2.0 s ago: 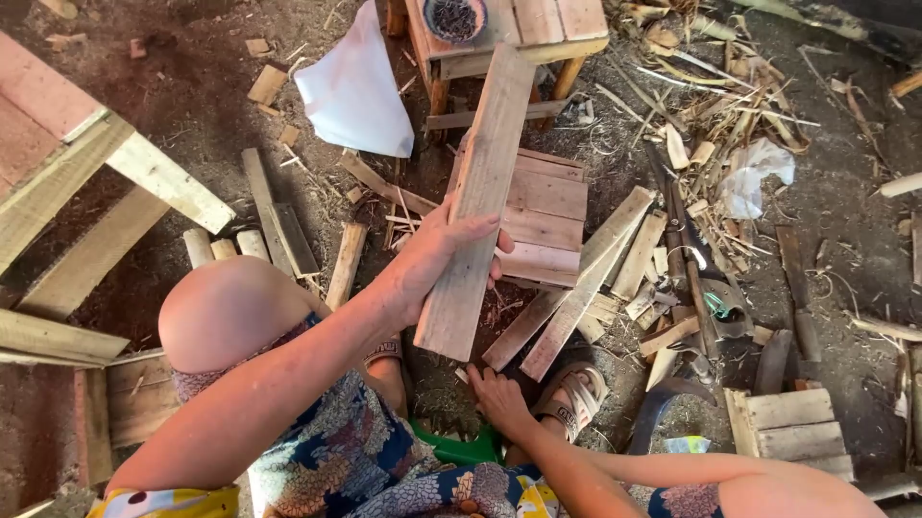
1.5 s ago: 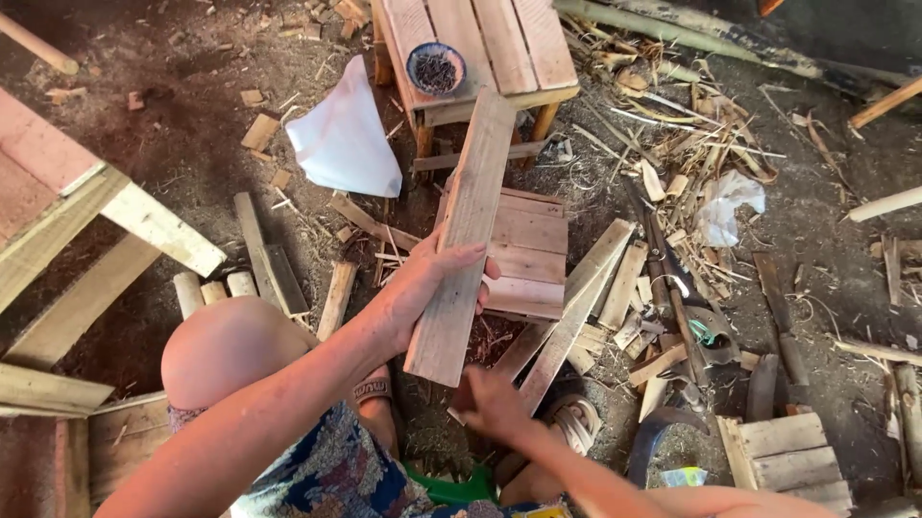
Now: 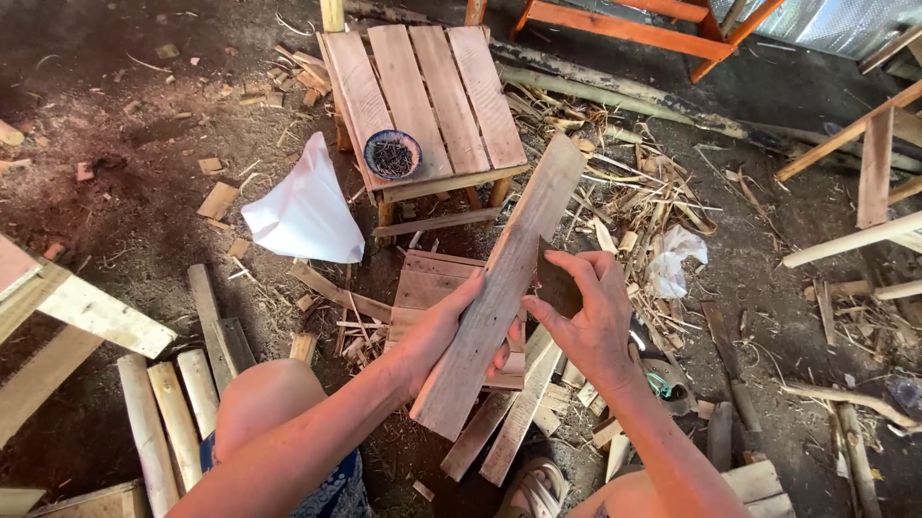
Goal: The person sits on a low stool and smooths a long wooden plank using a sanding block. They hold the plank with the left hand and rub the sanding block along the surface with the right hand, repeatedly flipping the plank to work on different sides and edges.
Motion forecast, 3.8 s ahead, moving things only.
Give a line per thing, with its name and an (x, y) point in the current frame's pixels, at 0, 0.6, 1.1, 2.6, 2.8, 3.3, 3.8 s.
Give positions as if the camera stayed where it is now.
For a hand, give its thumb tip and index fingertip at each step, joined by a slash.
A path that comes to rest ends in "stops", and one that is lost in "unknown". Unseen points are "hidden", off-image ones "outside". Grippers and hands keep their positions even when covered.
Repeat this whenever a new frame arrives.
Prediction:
wide pale wooden plank: (501, 285) (502, 284) (485, 283) (487, 289) (485, 288) (491, 297) (482, 284)
small dark sanding block: (556, 283) (555, 264) (501, 288) (517, 266) (497, 293) (520, 270) (489, 296)
left hand: (484, 268)/(529, 306) (489, 263)/(520, 319) (467, 260)/(498, 318) (473, 262)/(503, 305) (471, 262)/(498, 301) (477, 266)/(505, 319) (469, 261)/(498, 306)
right hand: (522, 301)/(551, 255) (552, 255)/(551, 238) (492, 288)/(493, 270) (493, 275)/(512, 244) (486, 294)/(490, 266) (499, 277)/(513, 248) (486, 296)/(479, 274)

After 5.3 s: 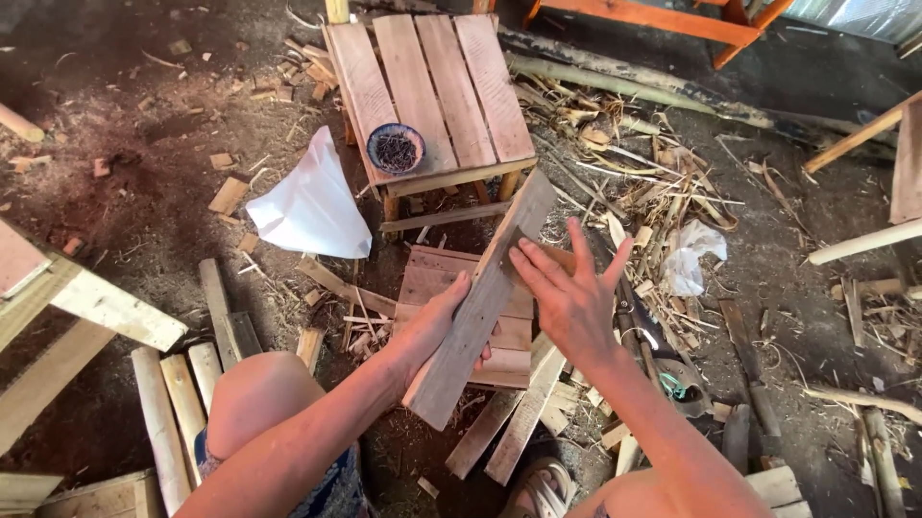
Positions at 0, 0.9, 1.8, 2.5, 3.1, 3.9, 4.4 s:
small dark sanding block: (533, 255) (510, 276) (487, 296) (483, 293) (479, 291) (493, 280) (538, 243)
left hand: (469, 267)/(493, 304) (470, 271)/(488, 305) (468, 267)/(491, 306) (463, 280)/(475, 294) (465, 267)/(488, 297) (466, 270)/(486, 309) (474, 274)/(490, 311)
right hand: (539, 270)/(514, 249) (519, 300)/(492, 274) (506, 326)/(472, 306) (497, 316)/(469, 296) (491, 326)/(462, 304) (507, 310)/(479, 290) (545, 274)/(524, 248)

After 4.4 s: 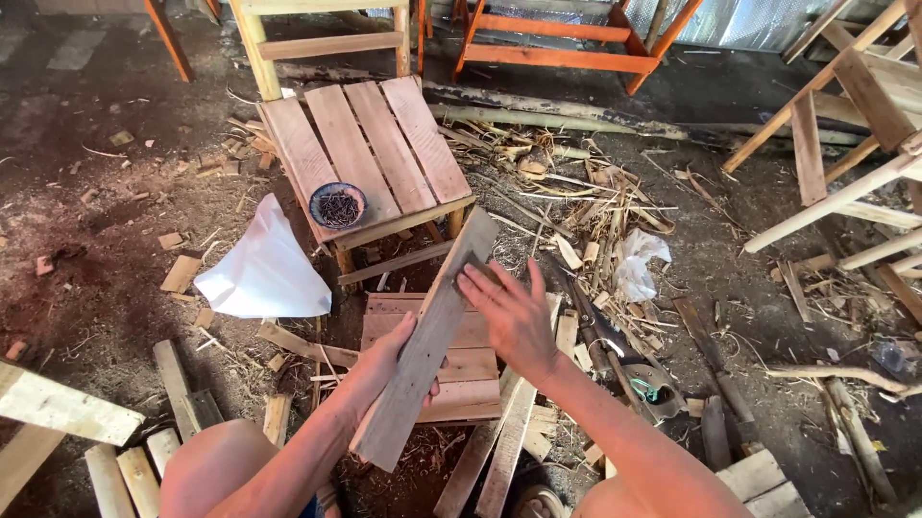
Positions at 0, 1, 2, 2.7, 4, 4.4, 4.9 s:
small dark sanding block: (471, 273) (435, 297) (481, 258) (456, 276) (469, 270) (457, 279) (497, 244)
left hand: (415, 311)/(442, 344) (402, 312)/(433, 332) (427, 334)/(433, 298) (413, 332)/(419, 294) (420, 345)/(429, 293) (422, 363)/(428, 297) (424, 372)/(436, 306)
right hand: (483, 301)/(458, 280) (447, 325)/(416, 306) (489, 283)/(473, 264) (461, 307)/(441, 284) (478, 299)/(455, 281) (461, 310)/(434, 290) (510, 270)/(485, 249)

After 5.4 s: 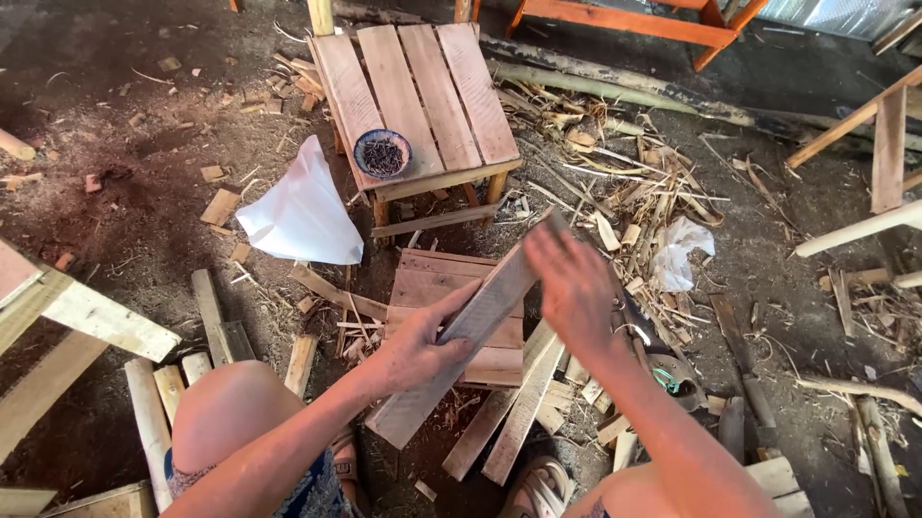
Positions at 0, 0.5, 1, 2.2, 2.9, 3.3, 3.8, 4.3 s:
wide pale wooden plank: (470, 328) (475, 326) (476, 329) (469, 281) (460, 290) (465, 285) (469, 292) (475, 308)
small dark sanding block: (543, 233) (518, 254) (562, 226) (587, 221) (491, 265) (478, 289) (490, 279) (565, 221)
left hand: (467, 351)/(485, 284) (471, 347)/(488, 283) (475, 346)/(490, 284) (452, 287)/(481, 266) (453, 263)/(491, 290) (456, 264)/(491, 276) (459, 281)/(479, 282) (456, 303)/(477, 296)
right hand: (548, 264)/(523, 238) (528, 285)/(495, 263) (573, 250)/(552, 229) (590, 238)/(582, 212) (502, 301)/(476, 279) (484, 322)/(460, 303) (485, 327)/(476, 287) (568, 244)/(559, 219)

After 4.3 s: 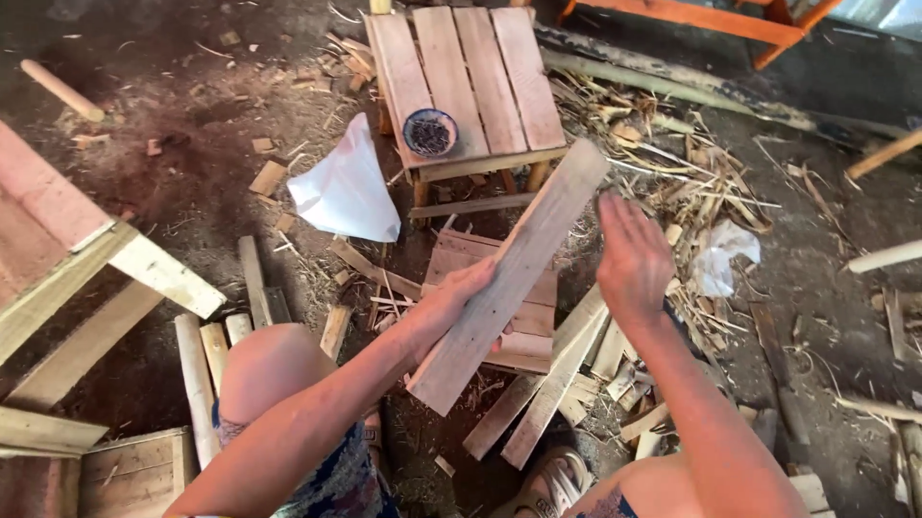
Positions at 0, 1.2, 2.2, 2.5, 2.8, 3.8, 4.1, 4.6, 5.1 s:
wide pale wooden plank: (510, 276) (466, 315) (479, 292) stops
small dark sanding block: (606, 199) (669, 253) (693, 319) (680, 320) (681, 327) (594, 294) (488, 311) (525, 274) (492, 278)
narrow wooden plank with dark knot: (526, 384) (526, 384) (526, 384) (613, 378) (661, 428) (488, 340) (490, 320) (480, 294) (469, 295)
left hand: (493, 268)/(513, 266) (471, 308)/(464, 325) (499, 455)/(500, 404) (492, 448)/(489, 421) (529, 449)/(515, 409) (433, 350)/(449, 353) (432, 363)/(445, 345) (430, 378)/(441, 348) (427, 375)/(439, 352)
right hand: (607, 222)/(600, 197) (667, 274)/(666, 252) (703, 342)/(694, 317) (689, 339)/(678, 316) (690, 351)/(682, 328) (604, 312)/(586, 291) (513, 326)/(486, 310) (545, 299)/(518, 266) (508, 307)/(486, 279)

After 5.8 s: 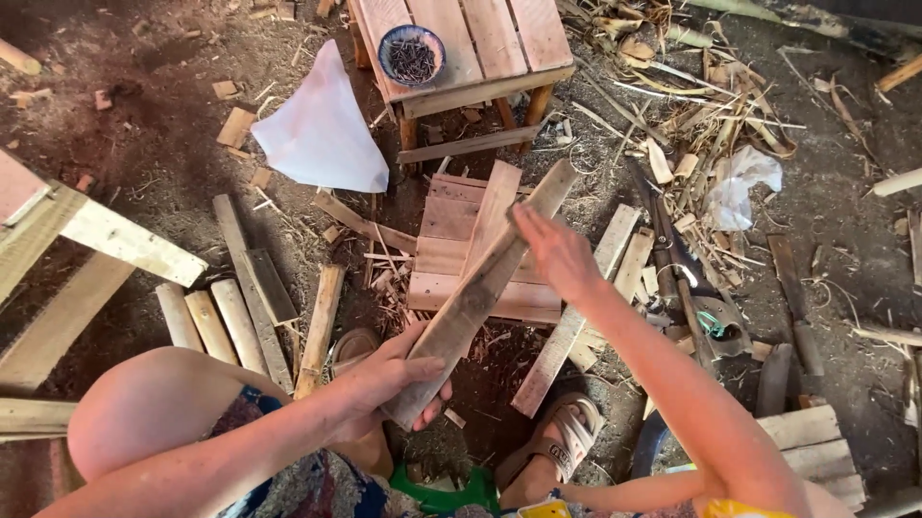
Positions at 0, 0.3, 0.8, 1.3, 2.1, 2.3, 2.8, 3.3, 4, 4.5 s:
small dark sanding block: (516, 217) (491, 266) (504, 240) (537, 239) (551, 216) (570, 197) (547, 234) (540, 234) (551, 227) (559, 197)
narrow wooden plank with dark knot: (484, 291) (463, 286) (473, 258) (463, 217) (431, 274) (458, 257) (488, 259) (472, 285) (461, 355) (414, 316)
left hand: (447, 364)/(454, 344) (442, 369)/(444, 333) (431, 389)/(429, 325) (420, 413)/(423, 348) (410, 413)/(416, 355) (414, 412)/(421, 353) (423, 408)/(429, 364) (423, 408)/(423, 364) (412, 417)/(429, 390) (401, 411)/(420, 375)
right hand: (564, 249)/(515, 205) (543, 295)/(488, 262) (558, 271)/(496, 239) (571, 272)/(529, 236) (551, 253)/(541, 217) (592, 225)/(573, 186) (573, 272)/(546, 225) (558, 263)/(537, 221) (549, 247)/(540, 219) (572, 232)/(560, 191)

